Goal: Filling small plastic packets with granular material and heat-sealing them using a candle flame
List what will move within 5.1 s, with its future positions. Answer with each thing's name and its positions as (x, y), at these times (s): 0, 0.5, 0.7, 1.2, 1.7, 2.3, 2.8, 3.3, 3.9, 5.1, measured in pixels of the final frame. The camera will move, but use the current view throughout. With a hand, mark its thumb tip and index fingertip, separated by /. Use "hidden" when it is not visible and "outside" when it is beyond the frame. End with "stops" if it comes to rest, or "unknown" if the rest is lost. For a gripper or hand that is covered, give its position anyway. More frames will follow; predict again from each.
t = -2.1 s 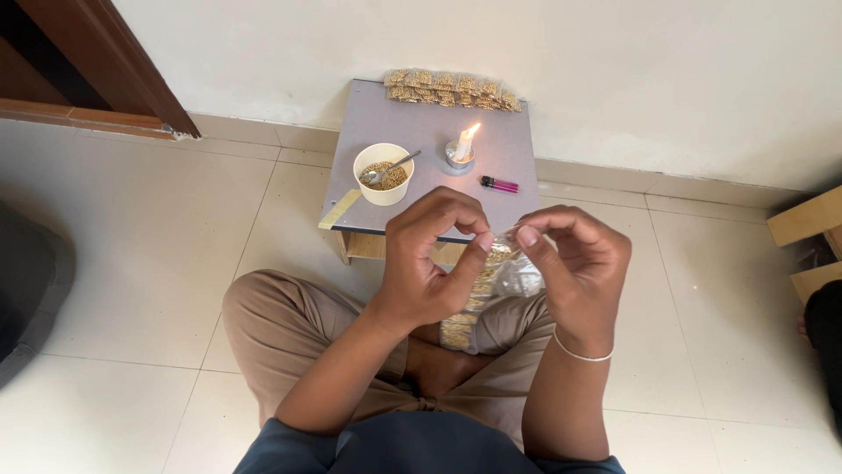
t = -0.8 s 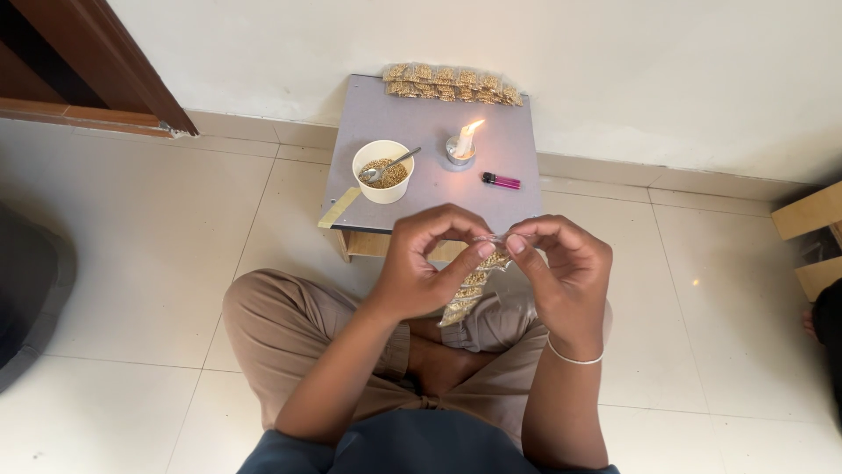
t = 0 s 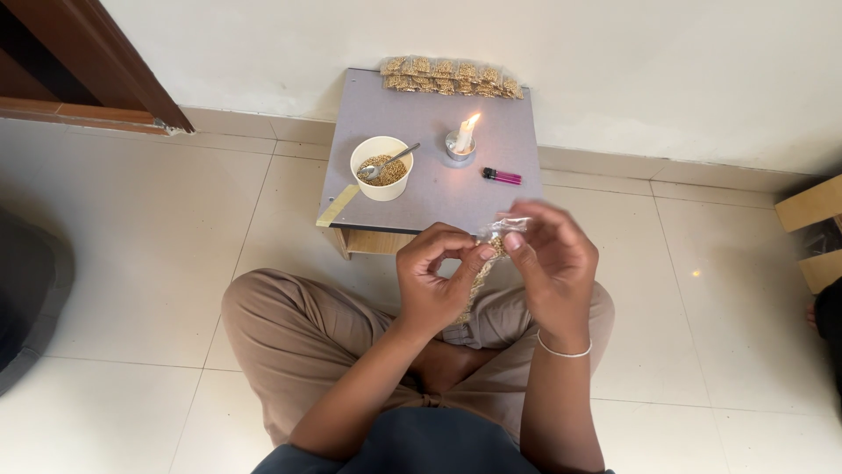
clear plastic strip of grain packets: (484, 266) (492, 247) (483, 258) (483, 276) (484, 274) (477, 282) (472, 277) (465, 283) (468, 230) (461, 191)
left hand: (493, 246)/(480, 250) (496, 254)/(483, 248) (485, 259)/(464, 209) (485, 257)/(481, 241) (485, 265)/(484, 248) (477, 269)/(479, 253) (465, 268)/(475, 262) (471, 262)/(476, 255) (480, 198)/(480, 186) (450, 139)/(453, 145)
right hand: (501, 232)/(515, 207) (499, 248)/(507, 237) (500, 252)/(507, 241) (497, 266)/(506, 247) (504, 261)/(504, 257) (501, 267)/(508, 251) (484, 272)/(489, 262) (492, 260)/(490, 256) (493, 200)/(495, 200) (470, 143)/(474, 143)

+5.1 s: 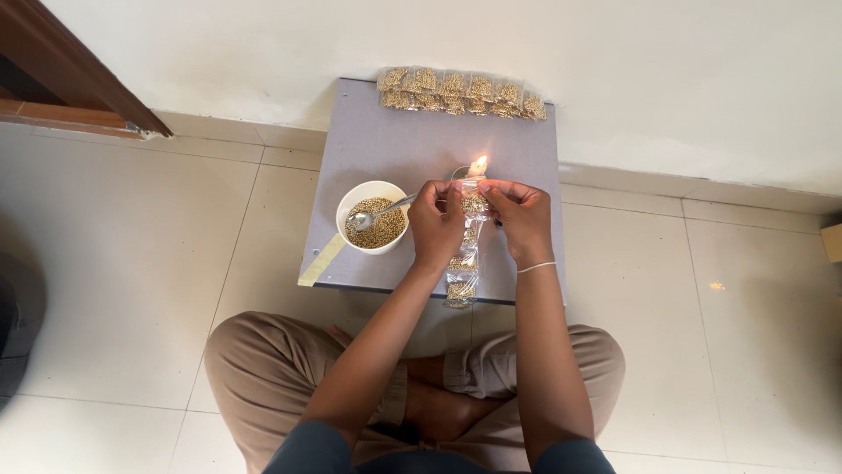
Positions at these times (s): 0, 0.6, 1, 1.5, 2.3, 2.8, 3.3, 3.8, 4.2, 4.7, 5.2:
clear plastic strip of grain packets: (466, 244) (471, 240) (471, 242) (472, 243) (473, 242) (471, 245) (476, 239) (493, 240) (484, 238) (489, 250) (487, 245)
left hand: (455, 184)/(459, 189) (460, 180)/(467, 195) (468, 188)/(468, 189) (484, 208)/(475, 198) (473, 184)/(471, 179) (460, 184)/(462, 181) (469, 176)/(472, 177) (500, 175)/(498, 178) (478, 174)/(481, 175) (484, 217)/(482, 220) (492, 185)/(490, 188)
right hand: (480, 186)/(484, 184) (485, 181)/(488, 177) (488, 186)/(492, 183) (495, 187)/(498, 184) (492, 188)/(496, 186) (481, 182)/(483, 183) (491, 177)/(492, 177) (517, 180)/(518, 181) (498, 174)/(499, 175) (508, 220)/(509, 213) (517, 190)/(516, 189)

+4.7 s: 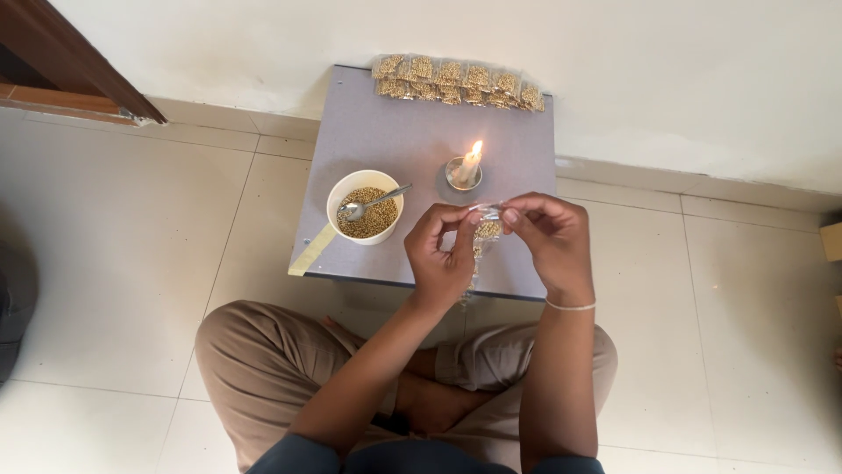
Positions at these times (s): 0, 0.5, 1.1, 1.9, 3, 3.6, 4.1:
clear plastic strip of grain packets: (482, 244) (481, 239) (476, 229) (475, 231) (520, 301) (499, 448) outside
left hand: (476, 210)/(474, 213) (487, 178)/(485, 181) (478, 164)/(476, 170) (473, 168)/(472, 171) (518, 291)/(518, 269) (491, 425)/(498, 396) outside
right hand: (501, 214)/(503, 207) (512, 184)/(511, 183) (498, 169)/(500, 168) (493, 170)/(493, 168) (553, 279)/(560, 273) (559, 392)/(560, 367) (498, 422)/(487, 405)

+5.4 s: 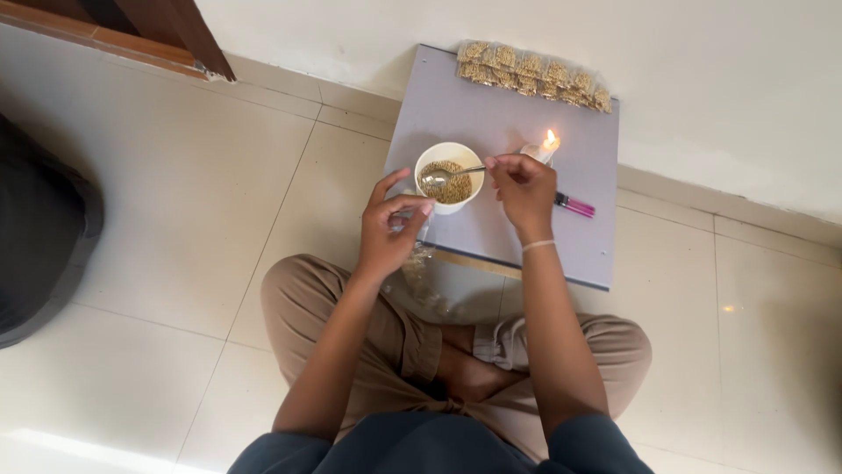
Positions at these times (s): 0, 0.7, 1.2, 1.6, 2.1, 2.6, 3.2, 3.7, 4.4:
clear plastic strip of grain packets: (417, 261) (431, 255) (437, 260) (427, 255) (426, 257) (428, 261) (428, 257) (425, 249) (428, 236)
metal spoon: (457, 172) (497, 161) (495, 195) (491, 185) (495, 173) (497, 175) (488, 184) (493, 168) (516, 116)
white paper bowl of grains: (449, 178) (465, 183) (466, 186) (463, 181) (463, 180) (465, 180) (460, 174) stops
left hand: (424, 207)/(431, 197) (441, 218)/(452, 220) (449, 218)/(458, 223) (450, 209)/(459, 206) (444, 210)/(458, 206) (447, 212)/(456, 217) (445, 210)/(458, 210) (451, 204)/(454, 196) (473, 195)/(474, 192)
right hand: (489, 160)/(492, 163) (511, 153)/(508, 152) (528, 187)/(528, 184) (525, 172)/(526, 175) (529, 161)/(529, 159) (523, 158)/(519, 158) (518, 173)/(516, 170) (534, 156)/(535, 156) (562, 97)/(563, 93)

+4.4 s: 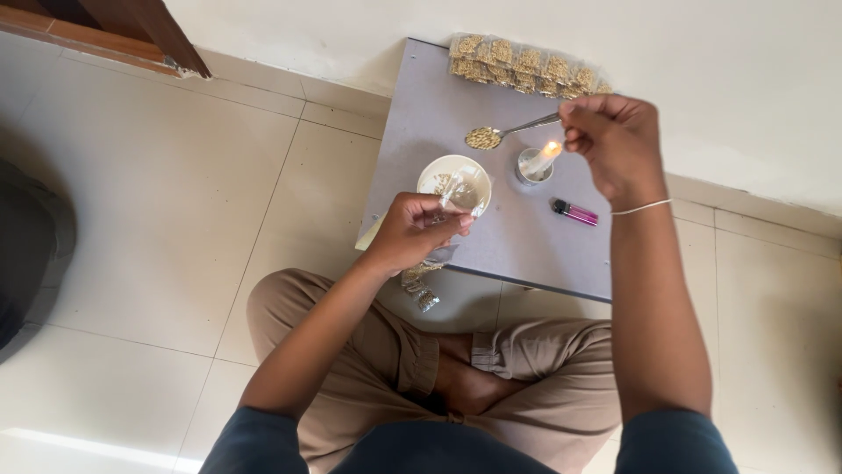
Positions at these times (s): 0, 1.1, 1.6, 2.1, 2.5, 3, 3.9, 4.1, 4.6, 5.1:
clear plastic strip of grain packets: (421, 267) (437, 260) (436, 253) (434, 252) (434, 249) (433, 249) (433, 251) (433, 251) (434, 250) (468, 270)
metal spoon: (513, 129) (523, 125) (516, 134) (511, 136) (509, 132) (514, 128) (512, 137) (506, 143) (501, 153) (516, 206)
left hand: (469, 222)/(470, 218) (467, 186)/(477, 198) (464, 180)/(476, 190) (464, 176)/(475, 194) (464, 179)/(461, 209) (459, 178)/(473, 192) (463, 186)/(477, 193) (464, 182)/(478, 193) (466, 176)/(458, 212) (504, 237)/(513, 207)
right hand: (564, 110)/(565, 106) (575, 98)/(578, 98) (562, 100)/(566, 95) (550, 97)/(554, 94) (545, 94)/(549, 91) (551, 91)/(555, 87) (548, 99)/(550, 94) (540, 106)/(545, 100) (527, 113)/(531, 111) (521, 179)/(528, 182)

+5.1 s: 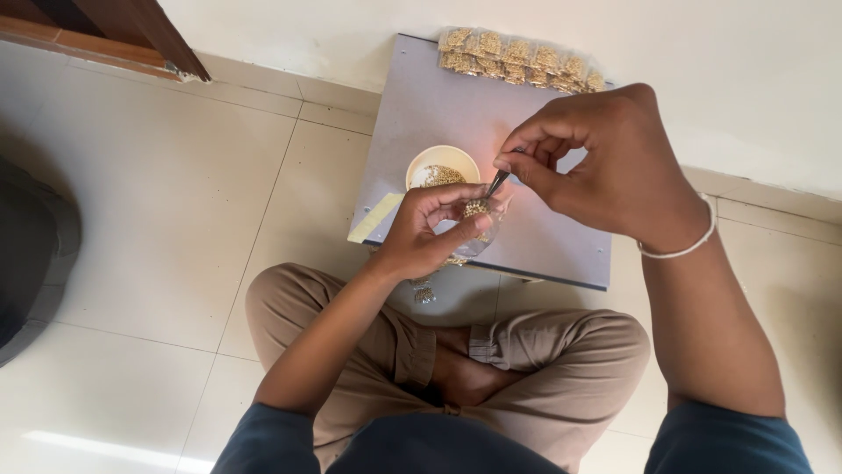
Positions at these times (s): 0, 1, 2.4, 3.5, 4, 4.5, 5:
clear plastic strip of grain packets: (454, 254) (419, 310) (517, 395) (531, 320) (549, 314) (550, 326) (536, 314)
metal spoon: (495, 186) (493, 173) (451, 183) stops
left hand: (488, 220)/(497, 191) (428, 229)/(447, 213) (539, 360)/(544, 349) (543, 302)/(549, 295) (547, 306)/(564, 288) (541, 311)/(553, 304) (551, 291)/(559, 281)
right hand: (497, 158)/(503, 161) (547, 152)/(535, 155) (563, 337)/(564, 326) (588, 283)/(593, 257) (570, 289)/(577, 279) (570, 310)/(571, 307) (559, 291)/(562, 284)

